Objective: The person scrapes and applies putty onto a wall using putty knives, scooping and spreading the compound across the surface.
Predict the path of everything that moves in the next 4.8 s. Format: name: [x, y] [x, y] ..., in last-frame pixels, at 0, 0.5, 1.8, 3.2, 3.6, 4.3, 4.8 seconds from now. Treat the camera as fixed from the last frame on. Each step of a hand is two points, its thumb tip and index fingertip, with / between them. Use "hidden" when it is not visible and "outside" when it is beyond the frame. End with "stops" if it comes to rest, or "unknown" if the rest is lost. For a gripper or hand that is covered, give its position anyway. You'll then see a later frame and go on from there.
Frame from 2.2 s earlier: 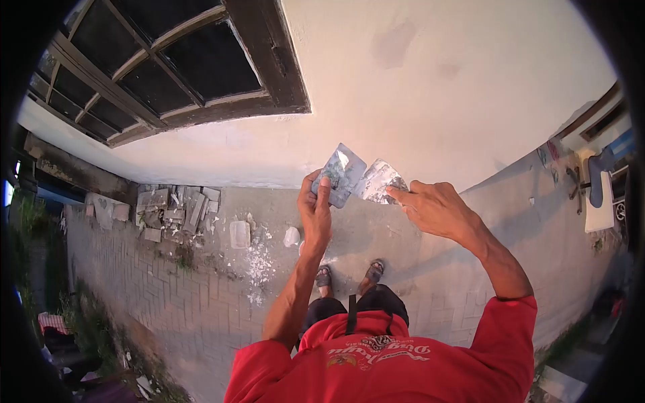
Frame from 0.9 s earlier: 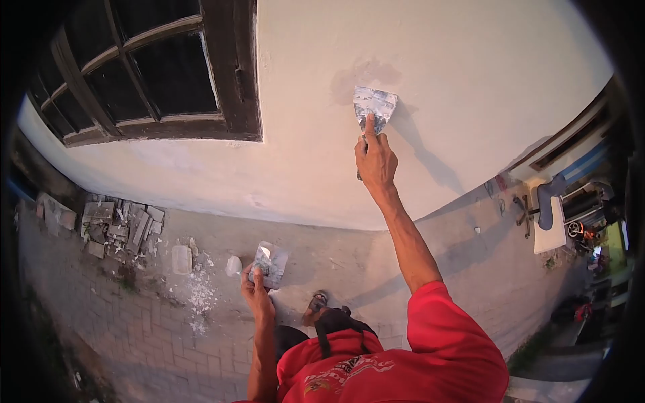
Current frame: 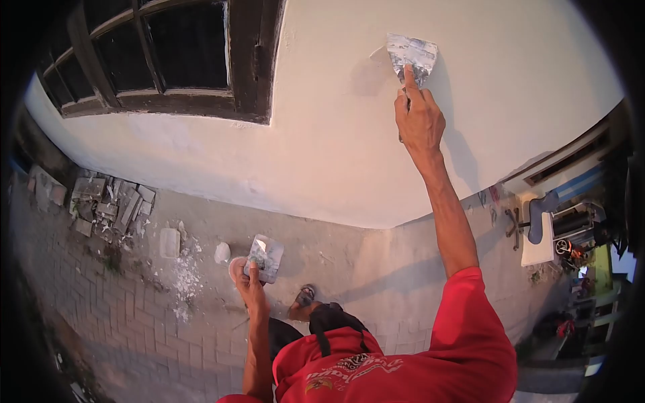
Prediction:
putty knife with dark handle: [410, 64] [400, 102] [387, 76] [367, 126] [399, 86] [373, 121] [425, 119]
flat rectangular metal scraper: [264, 259] [266, 252] [272, 243] [277, 243] [285, 237] [263, 248] [283, 248]
left hand: [252, 264]/[252, 260] [255, 256]/[252, 250] [262, 247]/[259, 242] [267, 246]/[264, 240] [274, 241]/[272, 238] [253, 254]/[252, 251] [274, 251]/[271, 247]
right hand: [404, 96]/[407, 67] [395, 131]/[398, 106] [374, 104]/[383, 78] [365, 151]/[368, 129] [389, 112]/[401, 88] [369, 142]/[378, 121] [425, 138]/[426, 119]

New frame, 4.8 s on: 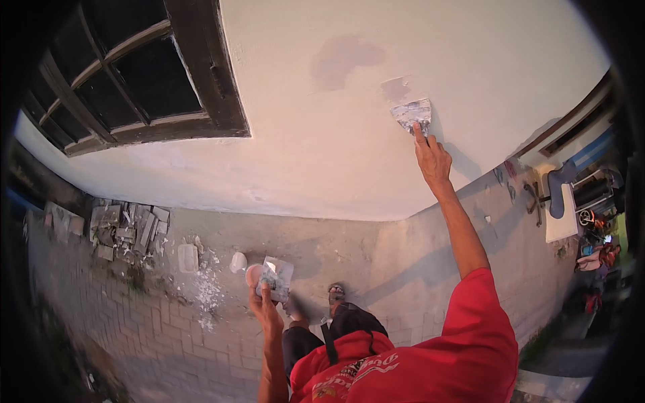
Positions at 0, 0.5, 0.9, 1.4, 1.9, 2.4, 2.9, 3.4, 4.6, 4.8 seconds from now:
putty knife with dark handle: [415, 121] [383, 98] [391, 98] [370, 103] [360, 206] [347, 188] [355, 197] [338, 190] [325, 196] [330, 203]
flat rectangular metal scraper: [274, 278] [282, 280] [274, 280] [279, 271] [276, 270] [287, 251] [279, 256] [287, 239] stops
left hand: [265, 283]/[263, 278] [271, 286]/[270, 281] [263, 286]/[263, 282] [269, 277]/[269, 272] [266, 275]/[266, 271] [281, 254]/[279, 252] [274, 259]/[272, 257] [282, 243]/[280, 239] stops
right hand: [419, 143]/[415, 122] [370, 125]/[381, 100] [378, 127]/[390, 101] [364, 131]/[371, 105] [370, 219]/[371, 197] [360, 198]/[349, 192] [359, 207]/[354, 198] [338, 202]/[337, 191] [321, 205]/[328, 196] [327, 213]/[332, 203]

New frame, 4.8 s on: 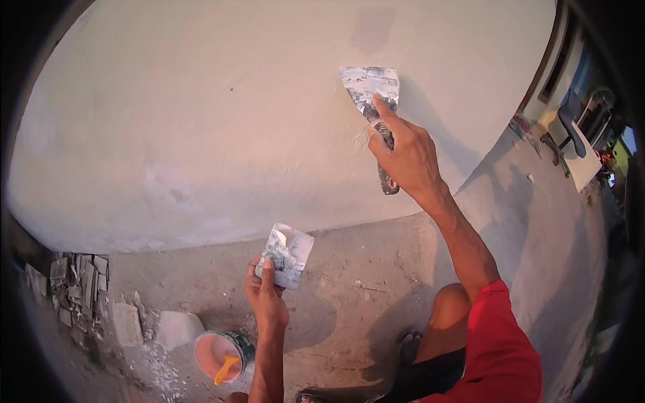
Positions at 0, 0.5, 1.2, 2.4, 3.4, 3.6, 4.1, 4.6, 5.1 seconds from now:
putty knife with dark handle: [374, 97] [339, 237] [374, 106] [391, 157] [379, 151] [386, 175] [375, 158] [400, 150] [372, 160]
flat rectangular metal scraper: [285, 256] [294, 258] [278, 306] [284, 309] [290, 302] [286, 304] [291, 300] stops
left hand: [267, 260]/[268, 253] [279, 263]/[279, 254] [259, 312]/[258, 302] [269, 312]/[269, 305] [275, 305]/[274, 299] [271, 306]/[270, 300] [278, 302]/[276, 296] stops
right hand: [373, 131]/[379, 95] [370, 258]/[347, 232] [376, 142]/[374, 111] [396, 179]/[393, 152] [379, 180]/[379, 152] [393, 200]/[390, 177] [379, 185]/[378, 160] [413, 171]/[402, 154] [368, 188]/[374, 162]

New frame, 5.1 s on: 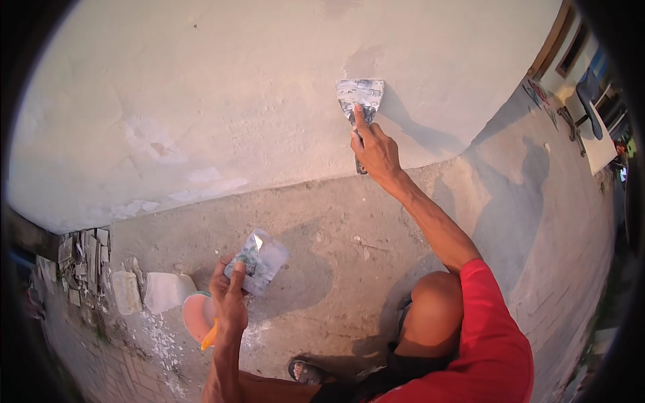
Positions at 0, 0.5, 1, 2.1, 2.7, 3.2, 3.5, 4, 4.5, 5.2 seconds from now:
putty knife with dark handle: [360, 105] [360, 96] [371, 186] [436, 119] [443, 107] [444, 116] [469, 110] [457, 113] [447, 108] [415, 95]
flat rectangular metal scraper: [257, 262] [258, 262] [310, 216] [276, 264] [279, 259] [283, 258] [282, 258] [282, 258] [287, 256] [293, 254]
left hand: [241, 264]/[242, 257] [241, 261]/[243, 255] [292, 213]/[296, 209] [261, 267]/[260, 264] [262, 261]/[262, 255] [266, 262]/[264, 257] [268, 261]/[266, 256] [265, 260]/[264, 255] [273, 258]/[269, 253] [277, 255]/[275, 249]
right hand: [356, 137]/[362, 106] [358, 130]/[361, 96] [403, 209]/[389, 184] [420, 141]/[437, 121] [433, 125]/[439, 114] [428, 134]/[443, 116] [465, 120]/[465, 116] [446, 131]/[457, 121] [432, 132]/[448, 116] [399, 117]/[414, 101]

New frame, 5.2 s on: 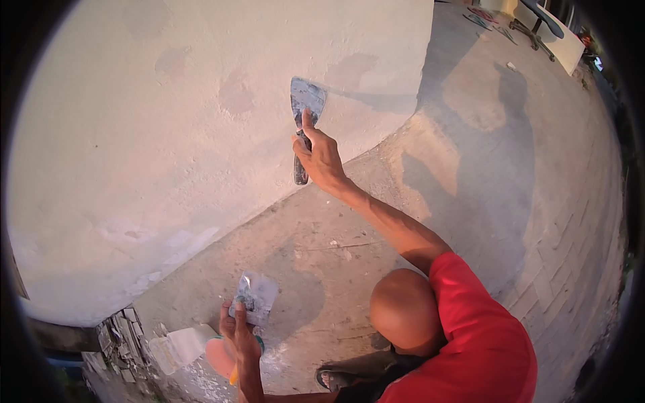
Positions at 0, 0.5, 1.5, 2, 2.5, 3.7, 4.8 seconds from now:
putty knife with dark handle: [306, 108] [311, 267] [299, 286] [262, 279] [249, 316] [108, 213] [148, 275]
flat rectangular metal scraper: [254, 297] [260, 293] [258, 296] [251, 310] [205, 335] [212, 367] [188, 375]
left hand: [239, 303]/[239, 297] [243, 306]/[246, 289] [256, 308]/[250, 294] [232, 316]/[241, 307] [216, 344]/[198, 336] [216, 375]/[210, 369] [200, 381]/[189, 378]
right hand: [296, 139]/[311, 112] [342, 291]/[328, 278] [322, 283]/[323, 290] [295, 294]/[282, 275] [273, 318]/[277, 323] [129, 234]/[112, 210] [165, 275]/[151, 275]

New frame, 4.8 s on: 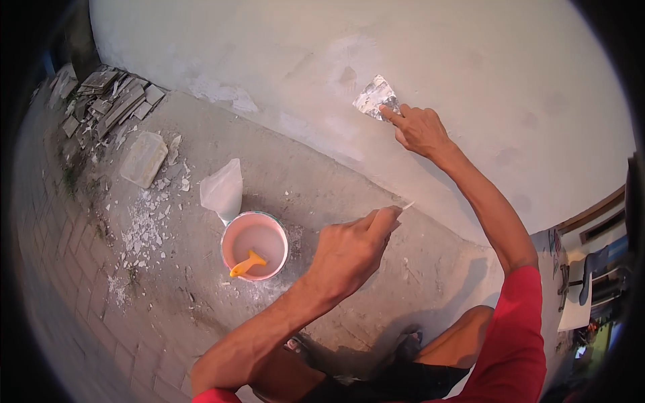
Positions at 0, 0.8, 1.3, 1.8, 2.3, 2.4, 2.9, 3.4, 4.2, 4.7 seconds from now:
putty knife with dark handle: [381, 103] [384, 89] [357, 122] [371, 131] [382, 144] [363, 174] [397, 163] [404, 125] [401, 92] [342, 97]
flat rectangular metal scraper: [400, 211] [378, 195] [376, 194] [346, 186] [320, 187] [327, 189] [330, 182] [345, 162] [315, 148] [234, 187]
left hand: [386, 231]/[392, 215] [362, 225]/[370, 200] [361, 223]/[368, 197] [340, 196]/[339, 181] [296, 176]/[302, 177] [302, 178]/[307, 178] [312, 171]/[311, 170] [336, 155]/[335, 155] [306, 133]/[307, 139] [217, 173]/[228, 181]
right hand: [402, 128]/[386, 108] [386, 124]/[377, 97] [357, 147]/[352, 126] [370, 155]/[367, 132] [397, 172]/[384, 158] [385, 190]/[374, 173] [421, 182]/[409, 167] [426, 160]/[410, 135] [419, 121]/[406, 94] [339, 123]/[343, 102]

